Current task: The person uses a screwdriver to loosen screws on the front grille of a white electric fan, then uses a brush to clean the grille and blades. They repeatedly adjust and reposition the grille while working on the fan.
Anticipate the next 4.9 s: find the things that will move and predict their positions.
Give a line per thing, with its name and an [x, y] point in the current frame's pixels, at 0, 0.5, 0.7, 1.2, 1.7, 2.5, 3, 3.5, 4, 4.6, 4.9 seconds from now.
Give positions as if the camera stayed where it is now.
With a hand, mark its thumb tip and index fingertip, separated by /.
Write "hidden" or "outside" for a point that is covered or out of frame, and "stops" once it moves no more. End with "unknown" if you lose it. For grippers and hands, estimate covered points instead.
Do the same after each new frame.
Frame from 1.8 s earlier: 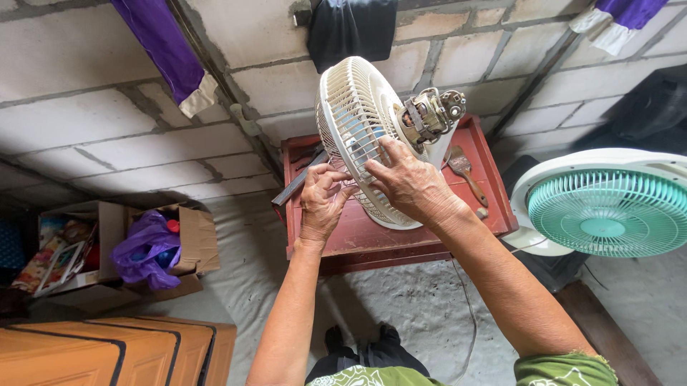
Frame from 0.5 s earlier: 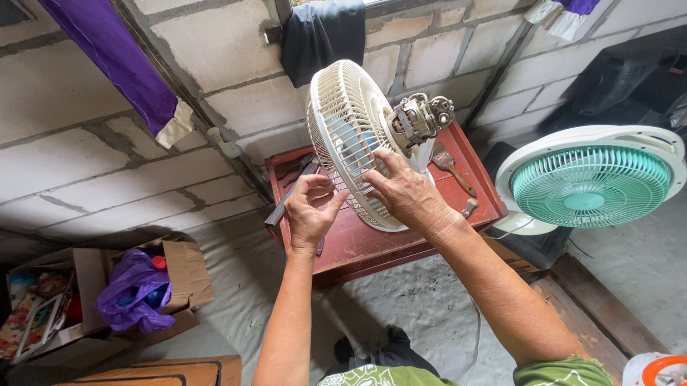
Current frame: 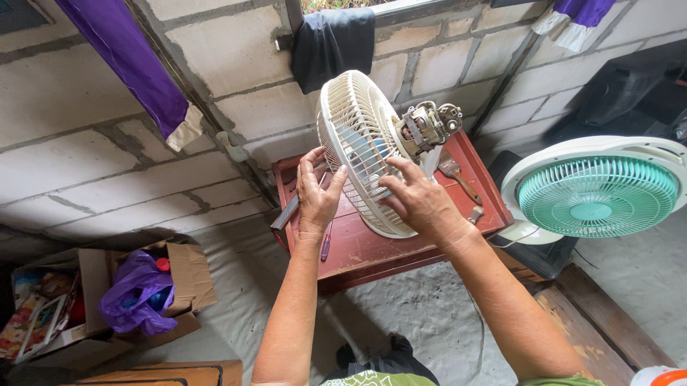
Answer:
white electric table fan: [376, 148] [381, 161] [377, 168] [386, 168] [381, 166] [390, 159] [398, 157] [386, 154] [383, 161] stops
left hand: [345, 166]/[323, 147] [330, 146]/[323, 133] [335, 145]/[325, 130] [338, 150]/[327, 141] [340, 155]/[328, 147] [344, 159]/[320, 125] [347, 148]/[321, 120] [341, 159]/[314, 133] [336, 169]/[314, 143] [384, 206]/[349, 177] [389, 203]/[344, 173]
right hand: [380, 203]/[382, 180] [368, 151]/[371, 130] [355, 138]/[349, 123] [346, 140]/[345, 127] [360, 129]/[361, 114] [418, 223]/[444, 194] [441, 188]/[461, 159] [433, 177]/[454, 161] [419, 199]/[435, 193] [421, 214]/[427, 201] [422, 224]/[428, 206]

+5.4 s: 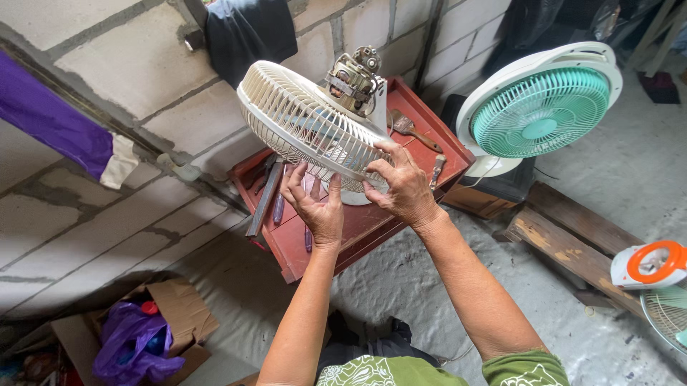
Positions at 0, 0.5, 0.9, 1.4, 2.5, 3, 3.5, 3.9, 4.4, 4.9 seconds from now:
white electric table fan: [327, 123] [327, 122] [324, 121] [321, 117] [319, 113] [316, 112] [326, 118] stops
long purple-handled screwdriver: [308, 234] [308, 234] [308, 234] [308, 234] [308, 234] [308, 234] [308, 234] [308, 234] [304, 199] [288, 205]
left hand: [341, 175]/[305, 163] [333, 180]/[312, 171] [333, 181]/[313, 170] [326, 174]/[312, 168] [315, 168]/[303, 171] [288, 185]/[277, 179] [269, 230]/[258, 223] [251, 240]/[243, 234] [245, 249]/[242, 243] [255, 230]/[252, 224]
right hand: [365, 185]/[370, 170] [355, 189]/[361, 173] [356, 189]/[361, 173] [348, 178]/[358, 158] [342, 159]/[342, 152] [342, 156]/[344, 141] [335, 201]/[329, 192] [307, 231]/[307, 220] [308, 238]/[314, 224] [307, 232]/[311, 230]

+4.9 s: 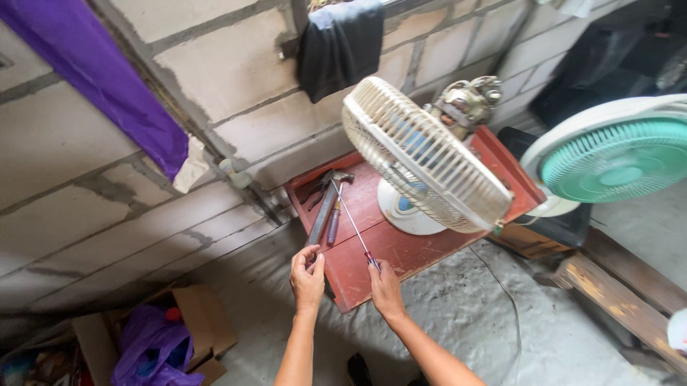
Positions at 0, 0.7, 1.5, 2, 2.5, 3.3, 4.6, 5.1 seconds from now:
long purple-handled screwdriver: [359, 234] [403, 249] [613, 246] [649, 218] [592, 185] [596, 191] [667, 271] [670, 270]
left hand: [320, 256]/[316, 248] [368, 215]/[372, 205] [419, 203]/[372, 179] [430, 203]/[377, 180] [436, 204]/[376, 180] [428, 210]/[369, 179] [430, 210]/[382, 181] [432, 210]/[382, 182]
right hand: [372, 264]/[373, 262] [420, 281]/[427, 263] [686, 249]/[658, 260] outside/[684, 222] [655, 161]/[633, 182] [580, 179]/[544, 190] [648, 253]/[597, 239] [647, 251]/[596, 239]

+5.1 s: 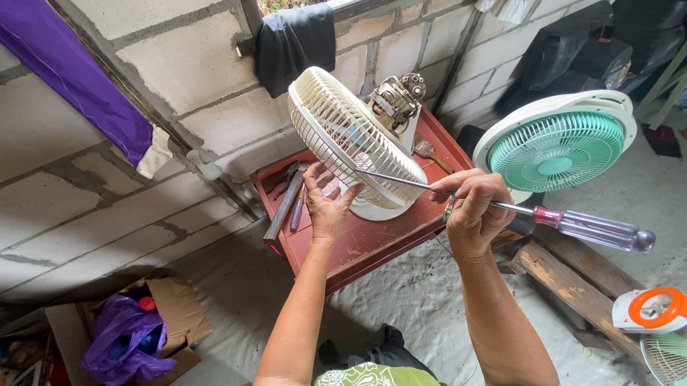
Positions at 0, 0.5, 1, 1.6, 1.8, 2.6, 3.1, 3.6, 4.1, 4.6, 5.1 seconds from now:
white electric table fan: [363, 137] [362, 137] [363, 137] [361, 136] [363, 137] [368, 137] [359, 134] [387, 137] [419, 130] [413, 129] [408, 130]
long purple-handled screwdriver: [513, 208] [515, 207] [459, 252] [403, 273] [388, 293] [527, 183] [403, 137] [452, 136] [446, 183] [416, 191] [419, 195]
left hand: [366, 186]/[325, 163] [365, 186]/[325, 164] [366, 186]/[326, 165] [363, 183]/[326, 163] [363, 183]/[327, 163] [351, 172]/[328, 173] [331, 148]/[299, 128] [342, 167]/[308, 164] [366, 169]/[338, 164] [357, 178]/[354, 167] [358, 185]/[353, 165]
right hand: [483, 188]/[464, 188] [484, 186]/[464, 187] [401, 233]/[410, 224] [362, 260]/[388, 243] [349, 288]/[380, 272] [543, 164]/[500, 168] [366, 166]/[388, 132] [414, 129]/[430, 108] [432, 160]/[450, 142] [371, 191]/[418, 172] [372, 190]/[414, 173]

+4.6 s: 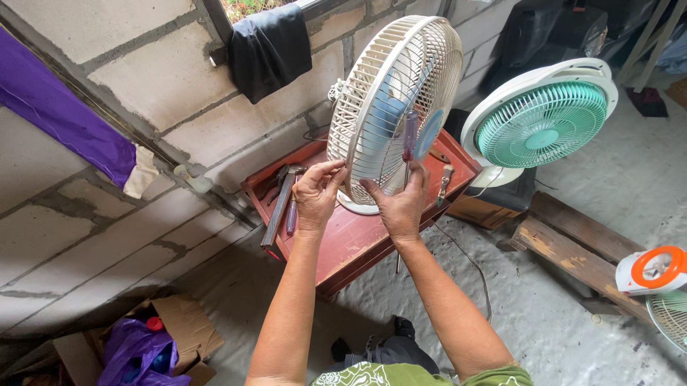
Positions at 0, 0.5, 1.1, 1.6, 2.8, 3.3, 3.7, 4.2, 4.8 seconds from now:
white electric table fan: [395, 116] [391, 117] [381, 128] [364, 140] [359, 113] [355, 109] [351, 108] [351, 104] [342, 101]
long purple-handled screwdriver: [406, 177] [408, 181] [427, 187] [445, 175] [401, 132] [397, 149] [395, 152] [382, 131] [363, 140]
left hand: [345, 171]/[341, 160] [348, 177]/[340, 158] [317, 181]/[312, 163] [331, 169]/[280, 151] [351, 174]/[326, 165] [336, 167]/[322, 168] [335, 167]/[321, 166] [341, 160]/[309, 161] [311, 153]/[301, 148]
right hand: [361, 182]/[405, 158] [361, 181]/[402, 159] [403, 171]/[421, 167] [426, 162]/[441, 159] [381, 160]/[374, 137] [371, 168]/[370, 142] [371, 169]/[368, 149] [341, 148]/[347, 114] [330, 143]/[337, 119]

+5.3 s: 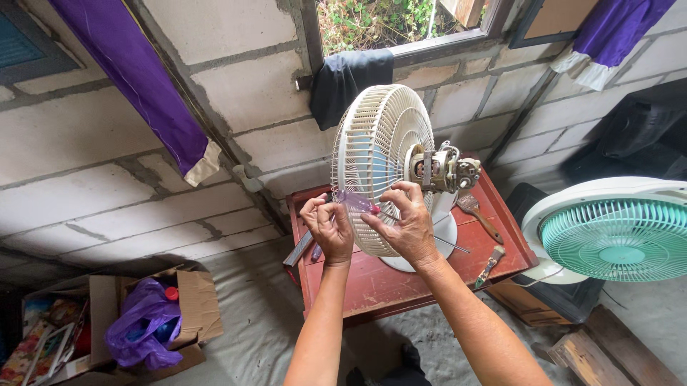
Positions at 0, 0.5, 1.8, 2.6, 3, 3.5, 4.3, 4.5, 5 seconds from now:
white electric table fan: [395, 169] [390, 176] [390, 184] [397, 195] [395, 202] [404, 210] [401, 212] [399, 208] [401, 217]
long purple-handled screwdriver: [397, 219] [396, 200] [394, 172] [411, 177] [432, 188] [440, 193] [441, 203] [448, 219] [442, 299]
left hand: [341, 204]/[339, 207] [336, 177]/[317, 162] [329, 183]/[323, 164] [349, 203]/[333, 179] [359, 204]/[337, 185] [365, 218]/[339, 199] [348, 227]/[335, 207] [338, 237]/[333, 224] [330, 300]/[329, 289]
right hand: [363, 218]/[384, 196] [360, 202]/[386, 164] [362, 183]/[378, 156] [376, 187]/[384, 163] [372, 185]/[395, 166] [367, 177]/[398, 171] [403, 183]/[407, 179] [412, 202]/[412, 194] [417, 287]/[417, 279]

